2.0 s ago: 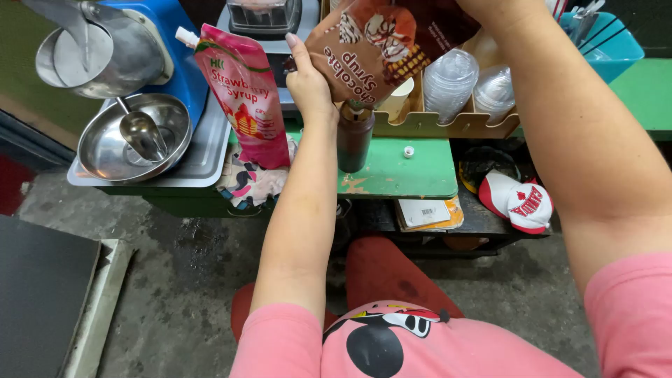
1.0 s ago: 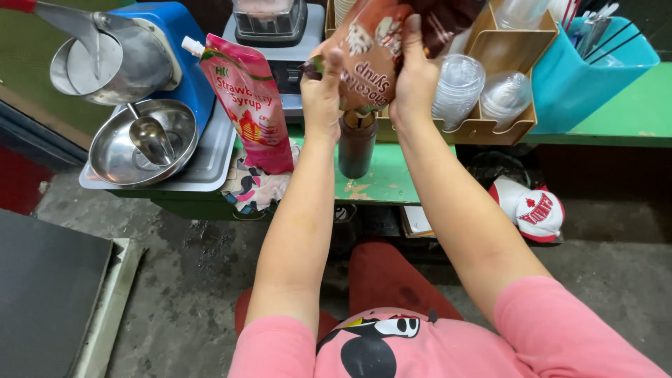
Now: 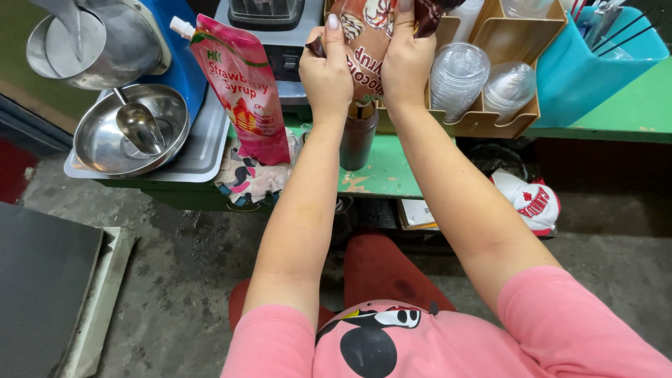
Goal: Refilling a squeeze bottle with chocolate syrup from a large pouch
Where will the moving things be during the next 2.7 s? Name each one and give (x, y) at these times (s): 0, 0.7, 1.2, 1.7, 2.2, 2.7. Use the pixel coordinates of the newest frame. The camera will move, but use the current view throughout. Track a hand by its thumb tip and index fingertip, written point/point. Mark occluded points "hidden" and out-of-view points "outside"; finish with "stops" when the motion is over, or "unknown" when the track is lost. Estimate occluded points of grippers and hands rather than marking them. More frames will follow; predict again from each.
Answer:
left hand: (330, 23)/(334, 57) (329, 29)/(339, 56) (330, 32)/(341, 58) (332, 28)/(344, 50) (335, 27)/(349, 42) (332, 31)/(345, 43)
right hand: outside (406, 4)/(399, 7) (404, 7)/(394, 33) (403, 3)/(393, 34) outside/(395, 32) outside/(390, 34)

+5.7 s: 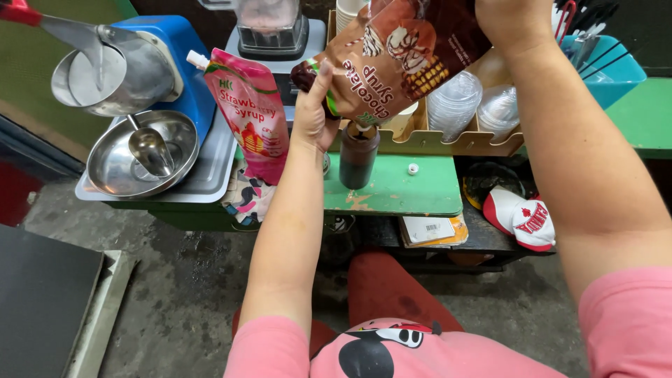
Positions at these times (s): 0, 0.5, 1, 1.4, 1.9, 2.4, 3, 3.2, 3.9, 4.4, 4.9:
brown chocolate syrup pouch: (399, 53) (395, 59) (403, 48) (392, 54) (382, 54) (376, 55) stops
left hand: (329, 65)/(342, 54) (328, 51)/(346, 70) (316, 56)/(326, 68) (307, 64)/(334, 60) (348, 63)/(352, 48) (348, 54)/(352, 43) (345, 56)/(350, 64) (345, 55)/(354, 58) (342, 53)/(354, 51) (342, 53)/(350, 65) (346, 52)/(348, 69)

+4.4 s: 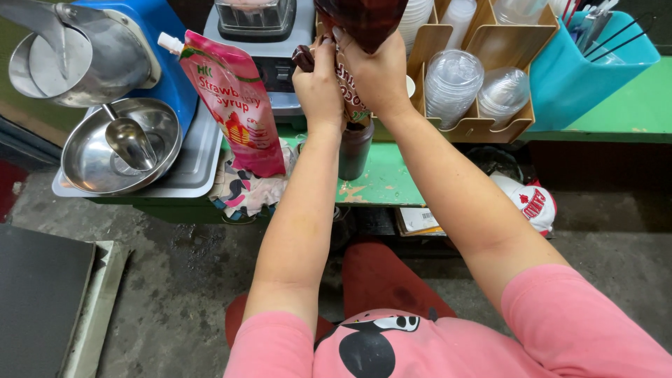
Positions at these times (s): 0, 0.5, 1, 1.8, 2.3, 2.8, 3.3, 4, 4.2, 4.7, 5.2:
brown chocolate syrup pouch: (357, 42) (358, 39) (358, 36) (357, 35) (360, 32) (367, 24) (369, 25) (387, 32) (396, 28) (396, 33) (385, 35)
left hand: (325, 41)/(334, 54) (329, 39)/(332, 59) (333, 38)/(338, 57) (335, 35)/(336, 59) (335, 33)/(335, 57) (336, 31)/(338, 55) (336, 28)/(337, 54) (352, 30)/(363, 38) (346, 33)/(354, 27) (363, 21)/(364, 28) (350, 32)/(359, 31)
right hand: (339, 28)/(339, 21) (339, 29)/(348, 14) (343, 28)/(350, 27) (345, 26)/(358, 26) (345, 22)/(355, 24) (349, 16)/(356, 23) (350, 15)/(356, 21) (374, 22)/(387, 9) (380, 17)/(395, 2) (376, 13)/(382, 4) (369, 20)/(373, 10)

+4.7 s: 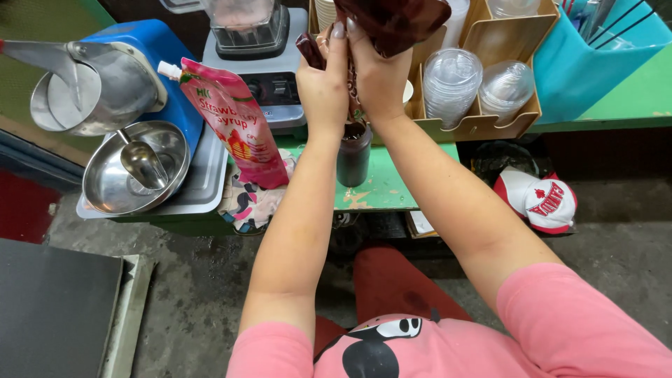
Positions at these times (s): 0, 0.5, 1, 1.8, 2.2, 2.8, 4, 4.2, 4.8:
brown chocolate syrup pouch: (373, 40) (364, 42) (364, 43) (368, 36) (364, 32) (362, 28) (436, 66) (435, 73) (427, 70)
left hand: (338, 32)/(342, 38) (330, 42)/(340, 40) (331, 43)/(343, 37) (334, 39)/(345, 41) (333, 31)/(346, 33) (329, 29)/(341, 42) (244, 176)/(257, 143) (231, 209)/(253, 180) (201, 245)/(221, 217)
right hand: (351, 22)/(357, 13) (346, 29)/(349, 20) (346, 32)/(346, 24) (345, 28)/(349, 23) (345, 23)/(348, 28) (340, 20)/(345, 18) (428, 51)/(409, 52) (427, 57)/(420, 48) (432, 51)/(418, 41)

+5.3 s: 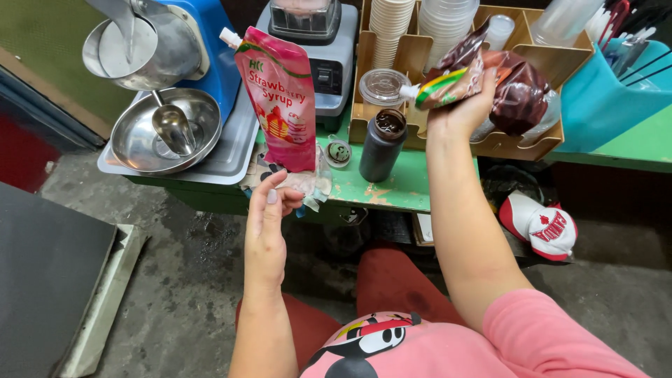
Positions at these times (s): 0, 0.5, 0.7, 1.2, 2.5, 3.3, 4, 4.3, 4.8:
brown chocolate syrup pouch: (485, 82) (487, 104) (495, 104) (479, 78) (320, 273) (336, 292) (346, 287) (338, 309) (339, 318)
small white screw cap: hidden hidden (436, 168) (436, 168) (436, 163) (348, 222) (362, 215) (342, 255) (354, 275)
left hand: (272, 195)/(286, 177) (267, 201)/(282, 186) (265, 204)/(280, 189) (282, 199)/(290, 180) (305, 247)/(296, 225) (323, 259)/(314, 245) (332, 254)/(325, 238) (320, 280)/(320, 268) (324, 300)/(324, 284)
right hand: (491, 67)/(480, 54) (487, 81)/(482, 85) (496, 83)/(487, 87) (500, 66)/(483, 64) (428, 169)/(435, 159) (367, 238)/(357, 229) (367, 235)/(374, 218) (360, 287)/(349, 261) (354, 293)/(369, 265)

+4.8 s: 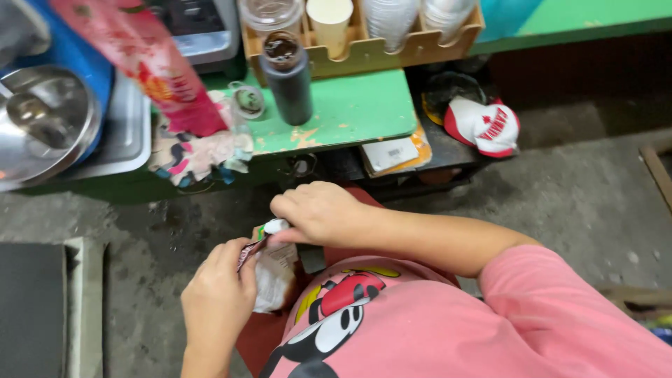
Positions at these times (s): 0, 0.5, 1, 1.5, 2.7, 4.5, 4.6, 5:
brown chocolate syrup pouch: (272, 273) (268, 277) (274, 298) (256, 295) (188, 125) (266, 166) (267, 181) (257, 235)
small white screw cap: (276, 226) (270, 240) (281, 256) (267, 265) outside (355, 100) (355, 111) hidden
left hand: (251, 260)/(248, 244) (256, 267)/(248, 259) (283, 267)/(281, 250) (255, 277)/(262, 250) outside unknown
right hand: (271, 245)/(287, 212) (272, 253)/(284, 232) (279, 257)/(292, 241) (281, 282)/(261, 247) (301, 133)/(295, 135) (291, 97)/(302, 102) (291, 113)/(302, 117) (282, 205)/(245, 158)

